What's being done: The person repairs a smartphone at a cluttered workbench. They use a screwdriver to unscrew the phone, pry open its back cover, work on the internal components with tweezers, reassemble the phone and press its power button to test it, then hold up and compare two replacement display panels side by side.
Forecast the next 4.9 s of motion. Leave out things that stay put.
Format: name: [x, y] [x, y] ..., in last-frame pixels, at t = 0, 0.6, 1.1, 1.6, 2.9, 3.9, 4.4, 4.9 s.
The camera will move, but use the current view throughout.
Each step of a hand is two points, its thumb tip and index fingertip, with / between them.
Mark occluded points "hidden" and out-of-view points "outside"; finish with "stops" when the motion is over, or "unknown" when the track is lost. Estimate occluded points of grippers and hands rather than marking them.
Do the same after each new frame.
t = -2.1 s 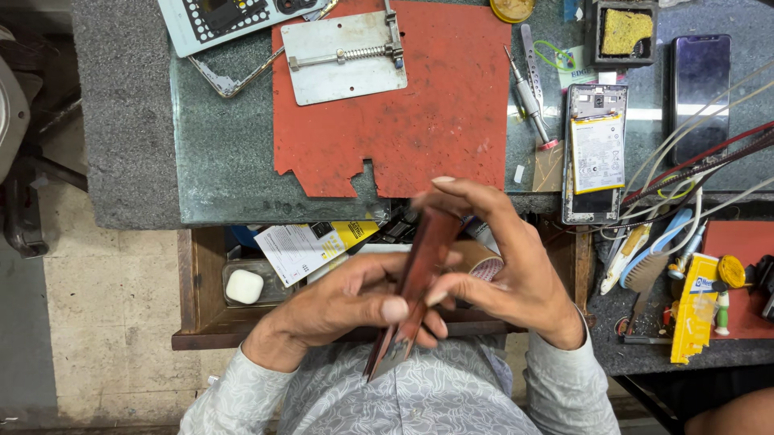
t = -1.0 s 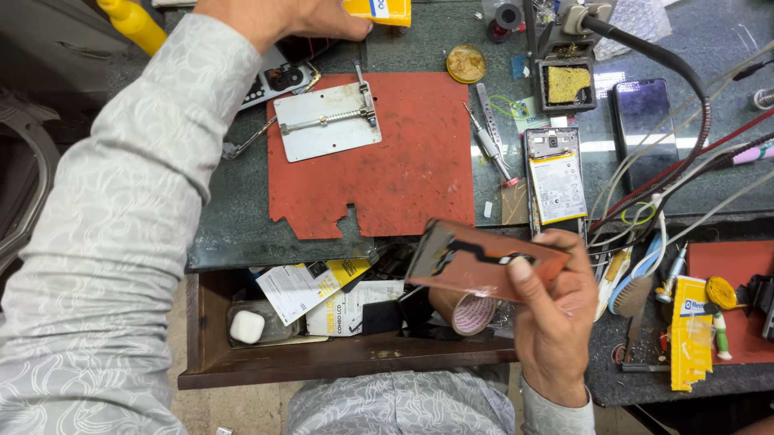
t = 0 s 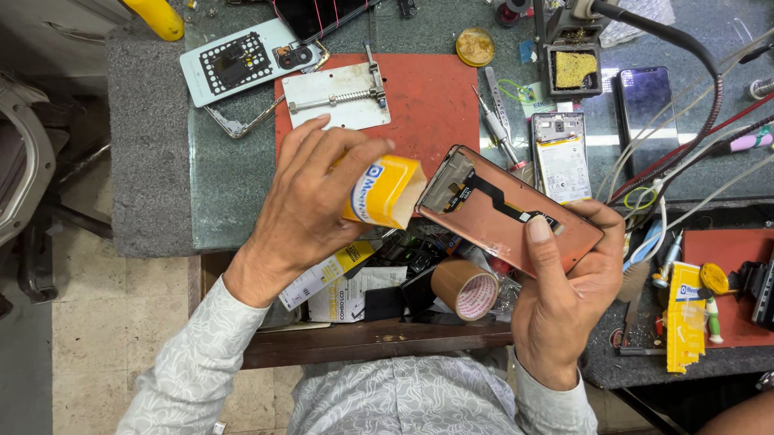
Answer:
copper-backed display panel with flex cable: [508, 214] [506, 215] [520, 217] [506, 220] [495, 233] [473, 232] [480, 243] [480, 241]
yellow Meetoo padded pouch: [365, 188] [365, 177] [357, 171] stops
left hand: [385, 222]/[388, 147] [378, 222]/[377, 123] [427, 219]/[411, 163] [419, 204]/[411, 192] [405, 228]/[397, 211] [400, 208]/[398, 194] [397, 202]/[387, 195] [395, 202]/[389, 191]
right hand: [542, 225]/[573, 208] [534, 227]/[566, 210] [551, 233]/[586, 221] [539, 237]/[574, 227] [525, 246]/[567, 236] [507, 240]/[540, 223] [498, 256]/[548, 256] [500, 257]/[549, 256]

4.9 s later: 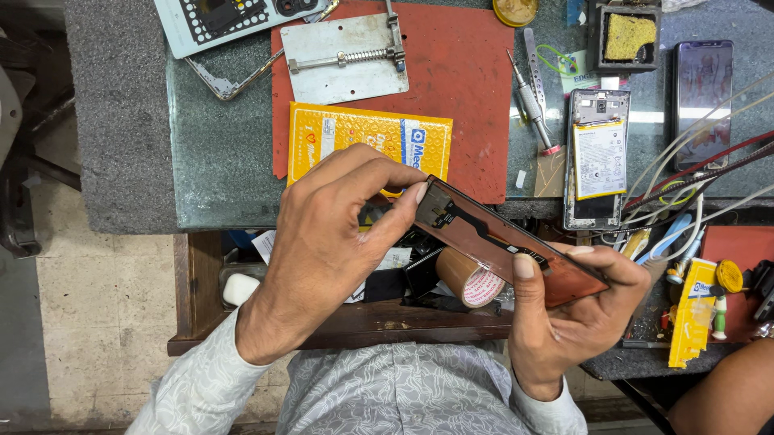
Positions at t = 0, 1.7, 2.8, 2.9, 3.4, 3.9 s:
copper-backed display panel with flex cable: [510, 244] [466, 205] [548, 211] [542, 215] hidden hidden
yellow Meetoo padded pouch: [369, 147] [349, 131] [397, 169] [396, 166] [428, 203] [484, 177]
left hand: [419, 196]/[412, 182] [360, 182]/[347, 134] [399, 215]/[443, 116] [400, 215]/[447, 114] [436, 251]/[496, 152] [476, 230]/[462, 102]
right hand: [526, 257]/[583, 261] [497, 169]/[548, 147] [578, 217]/[619, 198] [569, 215]/[607, 197] [479, 227]/[538, 154] [526, 201]/[630, 136]

